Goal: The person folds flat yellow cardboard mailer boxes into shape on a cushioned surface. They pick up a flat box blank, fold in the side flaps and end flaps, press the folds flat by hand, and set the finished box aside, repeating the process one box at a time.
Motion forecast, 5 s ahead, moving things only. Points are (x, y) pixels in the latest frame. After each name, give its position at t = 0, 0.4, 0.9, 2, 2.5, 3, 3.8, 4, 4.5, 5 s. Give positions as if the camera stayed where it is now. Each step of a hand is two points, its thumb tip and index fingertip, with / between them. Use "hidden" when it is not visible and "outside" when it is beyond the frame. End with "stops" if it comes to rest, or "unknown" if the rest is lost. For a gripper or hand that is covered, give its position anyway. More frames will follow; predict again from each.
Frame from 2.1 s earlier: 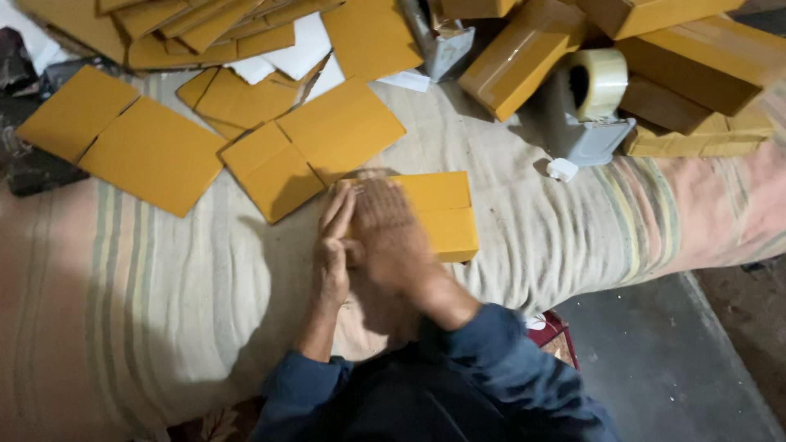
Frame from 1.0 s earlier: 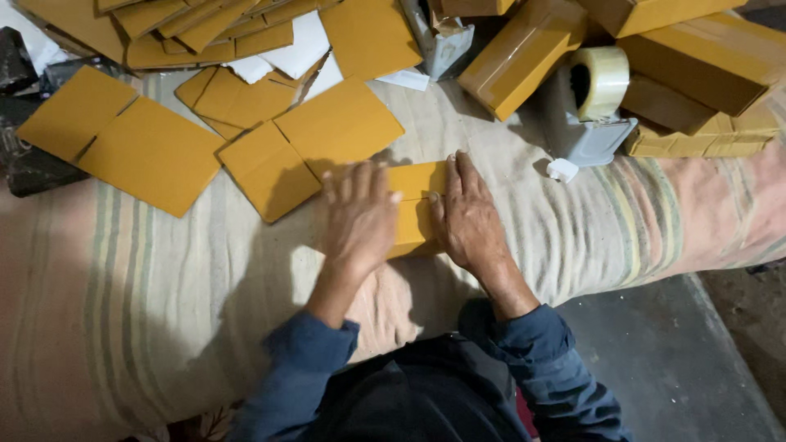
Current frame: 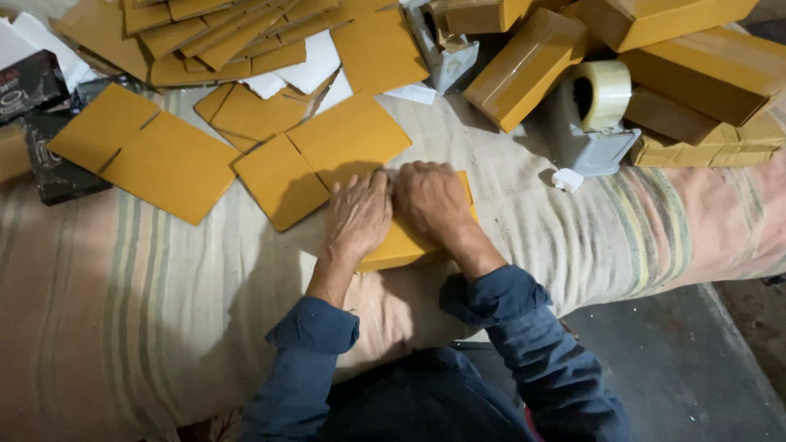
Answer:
left hand: (383, 196)/(377, 181) (383, 192)/(376, 188) (388, 195)/(382, 189) (389, 198)/(373, 172) (376, 198)/(361, 174) (414, 238)/(399, 189) (407, 274)/(397, 196) (405, 272)/(401, 197) (405, 237)/(388, 192) (393, 226)/(386, 188)
right hand: (400, 188)/(410, 186) (396, 196)/(402, 189) (412, 185)/(424, 182) (424, 193)/(434, 175) (424, 194)/(433, 173) (413, 202)/(413, 172) (420, 272)/(419, 183) (432, 261)/(417, 188) (412, 246)/(421, 189) (416, 225)/(422, 179)

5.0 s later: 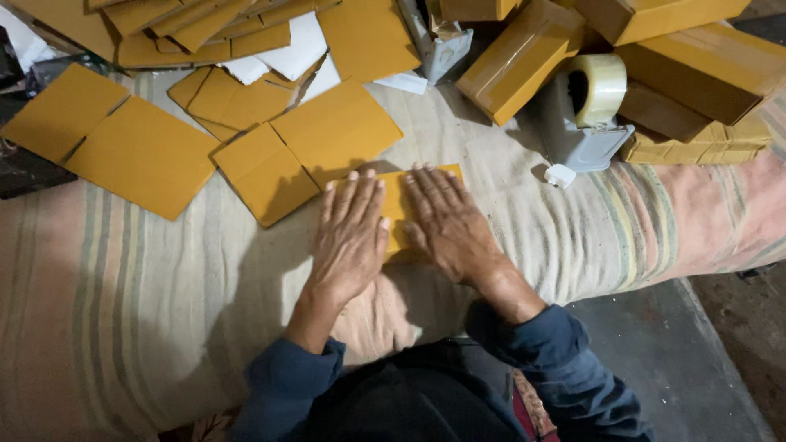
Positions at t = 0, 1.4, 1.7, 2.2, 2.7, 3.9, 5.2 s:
small yellow cardboard mailer box: (399, 215) (403, 216) (402, 217) (407, 241) (400, 215) (398, 215) (398, 224)
left hand: (384, 221)/(376, 182) (383, 192)/(371, 173) (375, 200)/(324, 172) (379, 266)/(331, 199) (370, 289)/(321, 222) (324, 254)/(361, 240) (368, 220)/(366, 198)
right hand: (408, 221)/(414, 173) (394, 183)/(403, 174) (429, 186)/(454, 161) (446, 257)/(480, 177) (453, 271)/(471, 216) (437, 197)/(417, 180) (429, 205)/(419, 194)

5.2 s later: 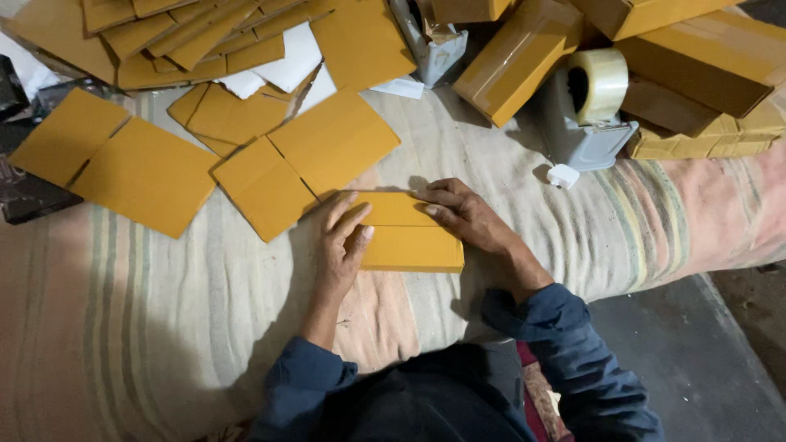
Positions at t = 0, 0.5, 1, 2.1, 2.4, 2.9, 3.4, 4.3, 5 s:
left hand: (370, 228)/(367, 206) (320, 234)/(329, 207) (355, 227)/(338, 202) (406, 205)/(394, 202) (364, 206)/(353, 206) (411, 198)/(404, 196) (380, 204)/(366, 201) (360, 214)/(351, 209) (363, 209)/(356, 211)
right hand: (430, 210)/(421, 199) (338, 239)/(343, 197) (413, 212)/(428, 178) (416, 213)/(428, 180) (419, 212)/(430, 179) (427, 206)/(429, 185) (430, 209)/(428, 182) (361, 210)/(372, 199) (379, 207)/(389, 194)

